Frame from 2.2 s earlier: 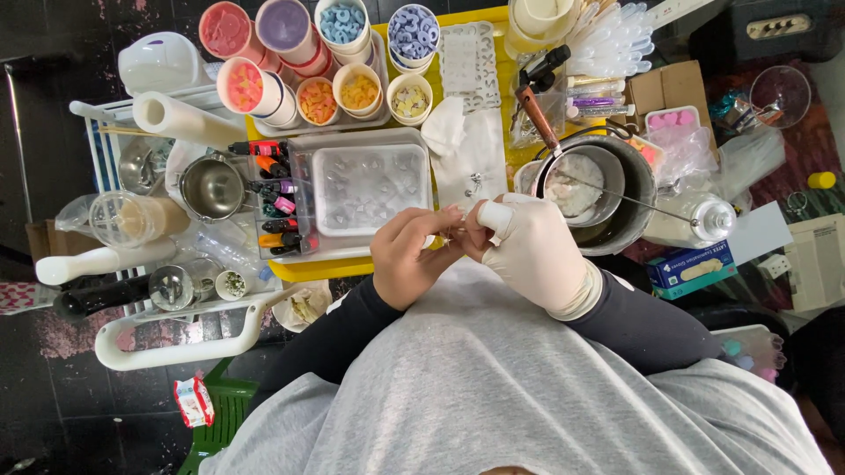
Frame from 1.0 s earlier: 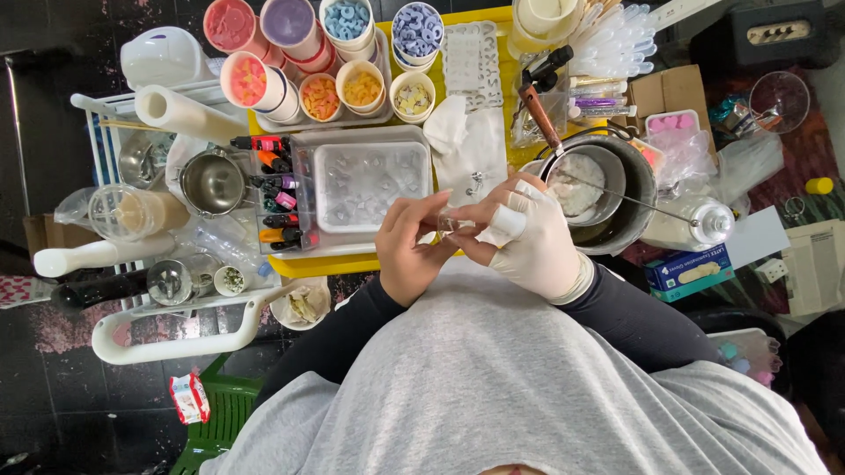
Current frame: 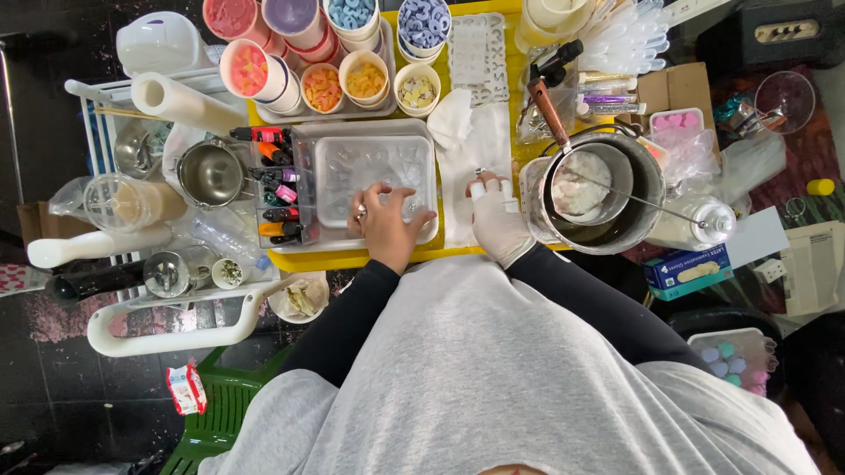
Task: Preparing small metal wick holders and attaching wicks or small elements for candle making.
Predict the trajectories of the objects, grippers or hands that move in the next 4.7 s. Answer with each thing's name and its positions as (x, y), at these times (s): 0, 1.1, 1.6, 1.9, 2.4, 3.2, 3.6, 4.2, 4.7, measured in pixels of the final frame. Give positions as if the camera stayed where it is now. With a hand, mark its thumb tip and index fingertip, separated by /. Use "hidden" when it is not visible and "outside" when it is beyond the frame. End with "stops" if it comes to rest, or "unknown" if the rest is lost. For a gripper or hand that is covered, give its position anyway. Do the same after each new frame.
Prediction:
clear plastic tealight cup: hidden hidden (401, 181) (405, 185) (422, 221) (450, 237) (450, 239) (456, 236) (460, 270)
small metal wick holder: hidden hidden (464, 200) (457, 210) (470, 211) (478, 234) (478, 233) (484, 221) (447, 216)
left hand: (435, 217)/(412, 196) (411, 196)/(412, 189) (408, 184)/(409, 184) (395, 186)/(400, 184) (418, 204)/(424, 211) (479, 242)/(475, 231) (475, 241)/(474, 229) (479, 263)/(475, 216) (486, 298)/(484, 276)
right hand: (479, 208)/(472, 192) (477, 197)/(466, 185) (469, 203)/(467, 190) (465, 206)/(462, 190) (481, 214)/(491, 213) (498, 230)/(502, 232) (484, 240)/(497, 221) (495, 227)/(502, 217) (471, 216)/(468, 212)

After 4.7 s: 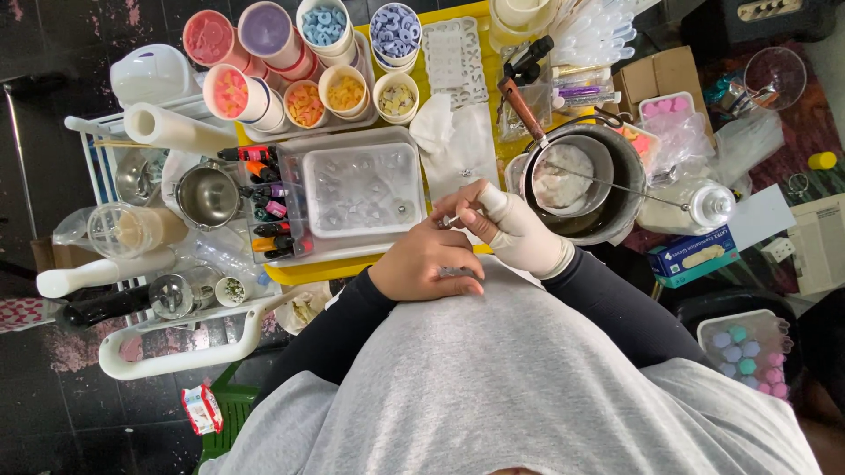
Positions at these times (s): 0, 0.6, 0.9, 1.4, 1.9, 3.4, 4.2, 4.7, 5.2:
clear plastic tealight cup: (454, 272) (440, 229) (459, 235) (452, 231) (453, 230) (456, 228) (447, 233) (445, 235) (407, 203)
small metal wick holder: (437, 219) (481, 205) (487, 205) (469, 237) (456, 227) (458, 225) (447, 231) (445, 234) (408, 203)
left hand: (482, 298)/(478, 276) (439, 225)/(447, 210) (470, 256)/(470, 210) (470, 250)/(438, 188) (467, 246)/(449, 191) (470, 243)/(447, 193) (467, 247)/(422, 203) (462, 248)/(435, 195) (420, 218)/(403, 180)
right hand: (461, 218)/(458, 214) (484, 206)/(490, 201) (499, 203)/(497, 200) (483, 248)/(484, 236) (471, 248)/(471, 236) (467, 242)/(466, 231) (464, 251)/(461, 240) (458, 250)/(451, 234) (473, 235)/(470, 226)

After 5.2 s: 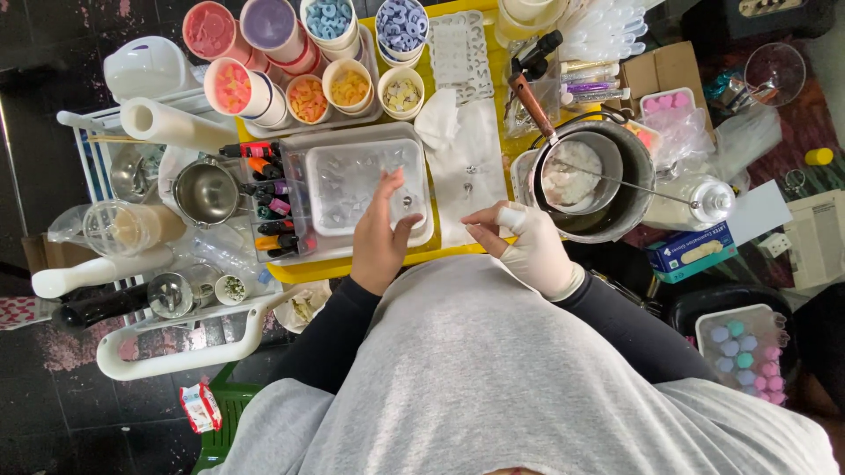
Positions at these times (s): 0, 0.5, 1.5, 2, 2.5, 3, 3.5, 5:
clear plastic tealight cup: (405, 201) (403, 180) stops
clear plastic tealight cup: hidden hidden hidden hidden hidden hidden (367, 187) (438, 227)
small metal wick holder: (407, 201) (405, 194) (401, 181) stops
small metal wick holder: (467, 187) (467, 187) hidden hidden hidden hidden (470, 180) (440, 218)
left hand: (419, 216)/(401, 177) (425, 193)/(401, 158) (396, 188)/(400, 181) (400, 169)/(396, 169) (390, 161)/(390, 162) (391, 160)/(391, 158) (386, 184)/(374, 176) (436, 216)/(442, 224)
right hand: (472, 233)/(469, 223) (466, 240)/(463, 235) (470, 202)/(469, 191) (479, 197)/(476, 185) (467, 198)/(470, 194) (473, 198)/(472, 192) (474, 192)/(481, 176) (450, 241)/(454, 209)

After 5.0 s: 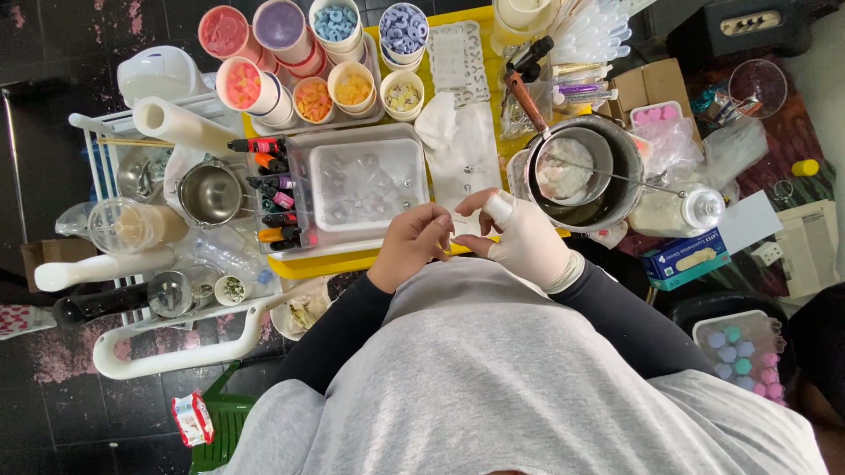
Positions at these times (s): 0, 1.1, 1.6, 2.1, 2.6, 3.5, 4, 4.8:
clear plastic tealight cup: (446, 231) (447, 229) (445, 214) (438, 220) (439, 219) (440, 219) (441, 217) (429, 214)
small metal wick holder: (458, 218) (460, 218) (461, 220) (445, 216) (444, 215) (444, 217) (442, 218) (438, 211)
left hand: (444, 219)/(450, 228) (447, 219)/(459, 219) (462, 234)/(445, 184) (463, 234)/(429, 191) (466, 233)/(429, 192) (470, 237)/(433, 194) (467, 232)/(433, 192) (463, 232)/(416, 191)
right hand: (460, 243)/(464, 212) (469, 221)/(474, 214) (472, 230)/(473, 219) (458, 233)/(461, 226) (458, 235)/(459, 225) (455, 232)/(458, 222) (454, 235)/(454, 223) (452, 233)/(459, 193)

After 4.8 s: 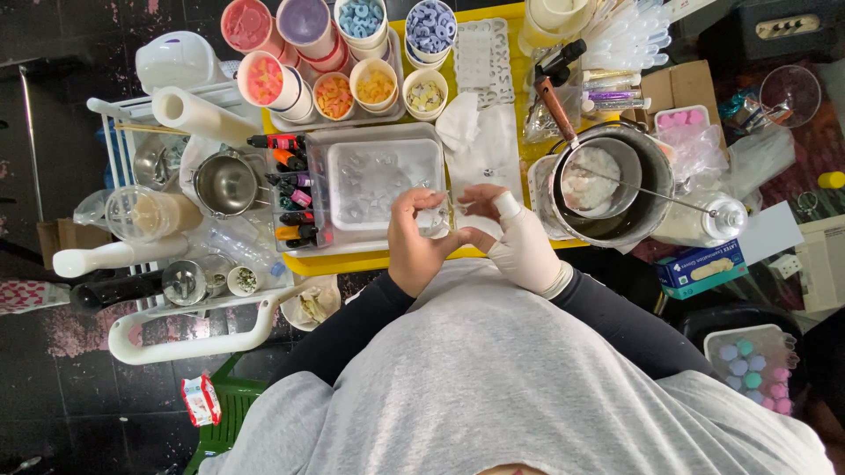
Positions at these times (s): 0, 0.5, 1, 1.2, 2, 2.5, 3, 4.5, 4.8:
clear plastic tealight cup: (440, 214) (456, 218) (413, 169) (414, 161) stops
clear plastic tealight cup: hidden hidden hidden hidden hidden hidden (394, 210) (459, 216) (458, 216)
small metal wick holder: (449, 211) (458, 219) (414, 169) (414, 168) stops
small metal wick holder: (484, 190) (484, 190) (484, 190) (484, 190) (479, 199) (476, 204) (475, 230) (459, 219) (457, 220)
left hand: (473, 233)/(426, 190) (473, 242)/(451, 188) (431, 184)/(408, 154) (426, 173)/(405, 146) (391, 193)/(386, 182) (402, 197)/(398, 193) (408, 207)/(403, 205) (471, 241)/(435, 199) (472, 245)/(435, 203)
right hand: (461, 234)/(470, 193) (470, 218)/(472, 203) (479, 232)/(479, 211) (480, 239)/(482, 233) (485, 198)/(491, 188) (486, 205)/(487, 203) (480, 229)/(483, 227) (475, 235)/(464, 228) (478, 244)/(459, 229)

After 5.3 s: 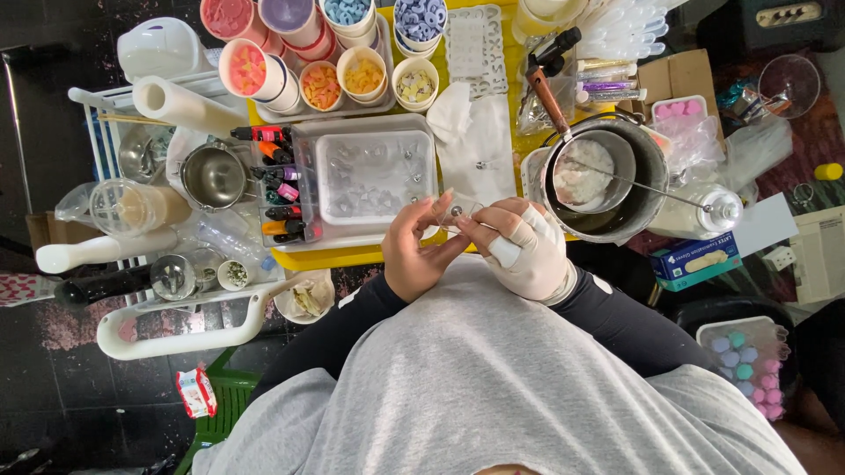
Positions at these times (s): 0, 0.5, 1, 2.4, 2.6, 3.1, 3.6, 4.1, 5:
clear plastic tealight cup: (456, 208) (452, 213) (448, 218) (434, 204) (392, 197) (394, 177) stops
small metal wick holder: (456, 210) (454, 213) (450, 218) (435, 203) (392, 197) (393, 185) (393, 176) stops
small metal wick holder: (481, 165) (481, 165) (481, 165) (481, 165) (481, 165) (481, 165) (481, 165) (474, 178) (462, 202)
left hand: (469, 237)/(432, 200) (468, 237)/(436, 201) (470, 241)/(442, 208) (447, 222)/(423, 191) (404, 201)/(387, 176) (401, 186)/(385, 157) (396, 180)/(380, 153) (369, 179)/(377, 171) (416, 215)/(427, 194)
right hand: (475, 231)/(458, 221) (469, 225)/(466, 212) (464, 231)/(462, 217) (462, 230)/(470, 205) (475, 225)/(475, 210) (475, 231)/(474, 221) (474, 207)/(474, 200) (485, 184)/(485, 168) (466, 207)/(469, 201)

